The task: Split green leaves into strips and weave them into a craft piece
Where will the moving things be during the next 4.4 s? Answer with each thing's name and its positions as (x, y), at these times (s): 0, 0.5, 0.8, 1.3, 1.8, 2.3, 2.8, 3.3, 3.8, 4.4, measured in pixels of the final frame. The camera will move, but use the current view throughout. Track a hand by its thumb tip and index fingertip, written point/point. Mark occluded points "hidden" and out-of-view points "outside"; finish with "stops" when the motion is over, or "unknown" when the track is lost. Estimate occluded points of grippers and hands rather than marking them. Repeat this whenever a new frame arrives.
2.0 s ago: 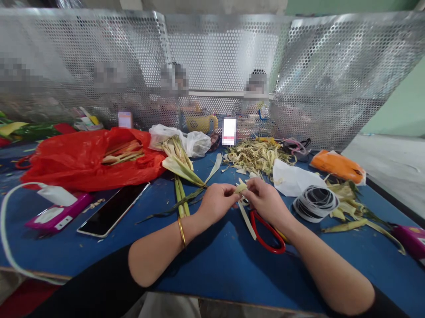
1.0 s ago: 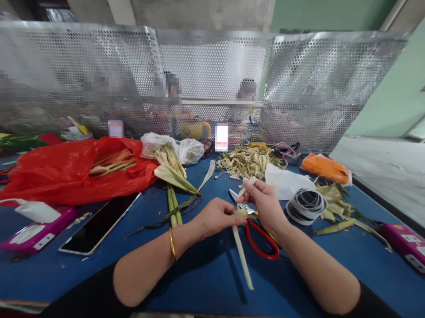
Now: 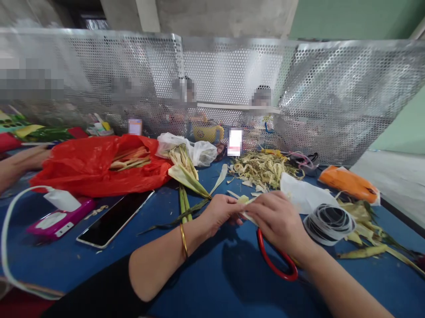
woven pale green leaf strips: (244, 202) (245, 201) (247, 201) (245, 203) (242, 200) (248, 203) (251, 210) (249, 213) (255, 223) (242, 197)
left hand: (253, 206)/(246, 215) (255, 209)/(248, 212) (254, 206)/(249, 209) (252, 203)/(248, 206) (247, 201)/(242, 203) (251, 205)/(244, 208) (255, 212)/(247, 218) (253, 204)/(248, 218) (263, 223)/(252, 235) (247, 199)/(247, 201)
right hand: (250, 209)/(245, 210) (242, 220)/(242, 224) (240, 231)/(241, 239) (234, 239)/(234, 242) (248, 208)/(251, 218) (253, 195)/(253, 209) (258, 196)/(260, 202) (267, 187)/(267, 186) (249, 206)/(255, 211) (245, 220)/(234, 216)

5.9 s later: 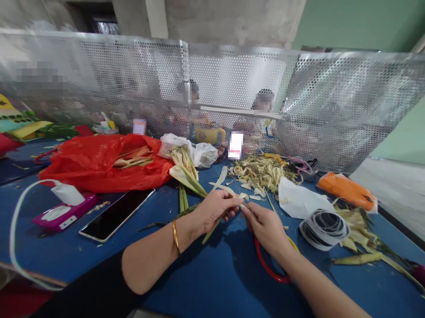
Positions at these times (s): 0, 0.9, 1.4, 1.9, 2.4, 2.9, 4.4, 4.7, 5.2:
woven pale green leaf strips: (239, 200) (246, 207) (245, 212) (247, 219) (244, 212) (241, 210) (236, 200) (239, 199) (248, 197)
left hand: (245, 198)/(239, 203) (251, 208)/(245, 218) (252, 217)/(249, 227) (255, 232)/(248, 243) (253, 210)/(250, 225) (252, 208)/(246, 219) (246, 200)/(243, 206) (245, 198)/(245, 205) (239, 186)/(245, 195)
right hand: (243, 207)/(249, 223) (249, 201)/(251, 211) (258, 195)/(264, 211) (244, 208)/(250, 217) (252, 199)/(247, 208) (251, 202)/(253, 211) (245, 207)/(246, 217) (247, 207)/(245, 211) (258, 199)/(251, 201)

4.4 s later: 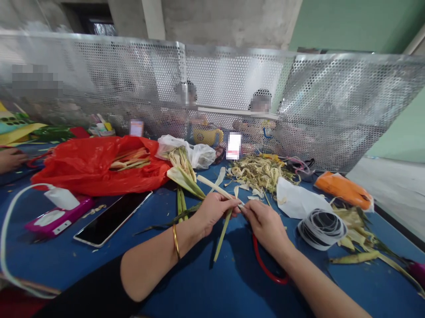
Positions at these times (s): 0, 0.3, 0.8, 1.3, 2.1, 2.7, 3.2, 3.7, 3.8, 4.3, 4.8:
woven pale green leaf strips: (234, 201) (237, 200) (246, 198) (237, 206) (239, 221) (228, 204) (234, 207) (240, 205) (243, 205) (233, 203) (246, 209)
left hand: (245, 201)/(241, 208) (243, 199)/(243, 206) (237, 187)/(243, 196) (245, 203)/(244, 210) (246, 207)/(246, 225) (230, 193)/(238, 198) unknown
right hand: (243, 208)/(245, 218) (245, 208)/(243, 212) (256, 200)/(249, 202) (245, 208)/(248, 215) (255, 203)/(256, 209) (237, 221)/(235, 225) (237, 221)/(233, 225) (247, 201)/(250, 208) (247, 201)/(249, 209) (242, 219)/(231, 218) (250, 204)/(256, 214)

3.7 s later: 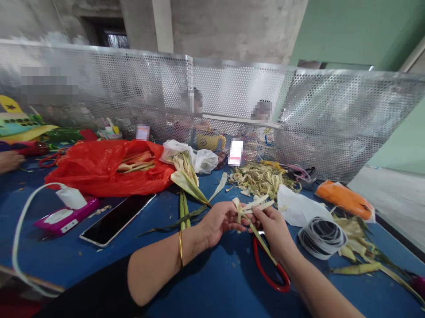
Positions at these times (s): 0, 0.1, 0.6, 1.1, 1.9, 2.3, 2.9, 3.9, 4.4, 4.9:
woven pale green leaf strips: (241, 210) (243, 210) (234, 208) (247, 215) (235, 205) (234, 203) (241, 208) (246, 226) (251, 227) (245, 221)
left hand: (242, 211)/(249, 208) (246, 212)/(249, 209) (239, 206)/(236, 206) (248, 216)/(249, 222) (242, 207)/(240, 208) (240, 202)/(238, 204) (244, 211)/(237, 207) (251, 230)/(247, 238) (255, 239)/(248, 243) (252, 228)/(251, 235)
right hand: (248, 206)/(250, 213) (248, 206)/(250, 215) (243, 224)/(232, 223) (250, 209)/(256, 220) (249, 210)/(251, 213) (240, 215)/(239, 226) (252, 205)/(251, 214) (246, 212)/(249, 224) (257, 201)/(260, 212) (255, 202)/(253, 207)

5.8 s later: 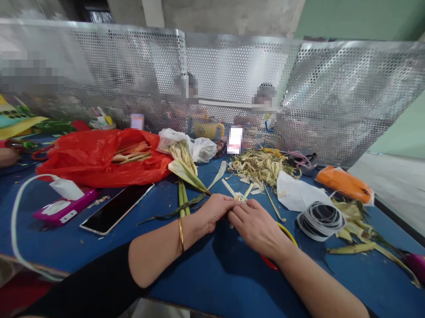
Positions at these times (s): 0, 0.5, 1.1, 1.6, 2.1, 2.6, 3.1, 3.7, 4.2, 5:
woven pale green leaf strips: (239, 197) (236, 194) (237, 194) (237, 194) (244, 207) (245, 219) (251, 221) (237, 196) (243, 204) (237, 195)
left hand: (250, 205)/(242, 209) (246, 196)/(243, 200) (243, 189)/(243, 197) (243, 194)/(239, 198) (252, 211)/(244, 216) (253, 213)/(249, 226) (253, 231)/(248, 243) (245, 197)/(237, 204) (250, 199)/(247, 210) (245, 197)/(243, 197)
right hand: (231, 219)/(233, 223) (233, 224)/(233, 232) (243, 201)/(245, 200) (243, 200)/(247, 213) (251, 191)/(251, 200) (257, 188)/(256, 188) (245, 198)/(249, 209) (241, 207)/(252, 221) (251, 190)/(254, 202) (240, 213)/(232, 211)

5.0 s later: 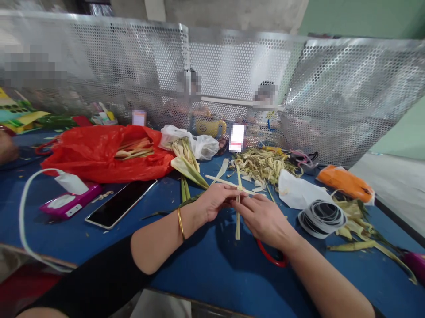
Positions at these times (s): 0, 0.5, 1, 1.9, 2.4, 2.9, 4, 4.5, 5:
woven pale green leaf strips: (240, 192) (240, 189) (251, 183) (245, 204) (247, 203) (250, 214) (238, 196) (233, 193) (237, 194)
left hand: (248, 194)/(245, 194) (247, 195)/(245, 193) (233, 189)/(250, 182) (254, 200)/(252, 209) (254, 203)/(252, 211) (258, 208)/(252, 224) (245, 191)/(242, 202) (236, 186)/(244, 190) unknown
right hand: (243, 210)/(234, 207) (246, 207)/(239, 212) (273, 183)/(269, 196) (255, 186)/(257, 195) (256, 187)/(254, 195) (262, 184)/(260, 187) (244, 205)/(244, 211) (240, 209)/(237, 211) (230, 217)/(225, 213)

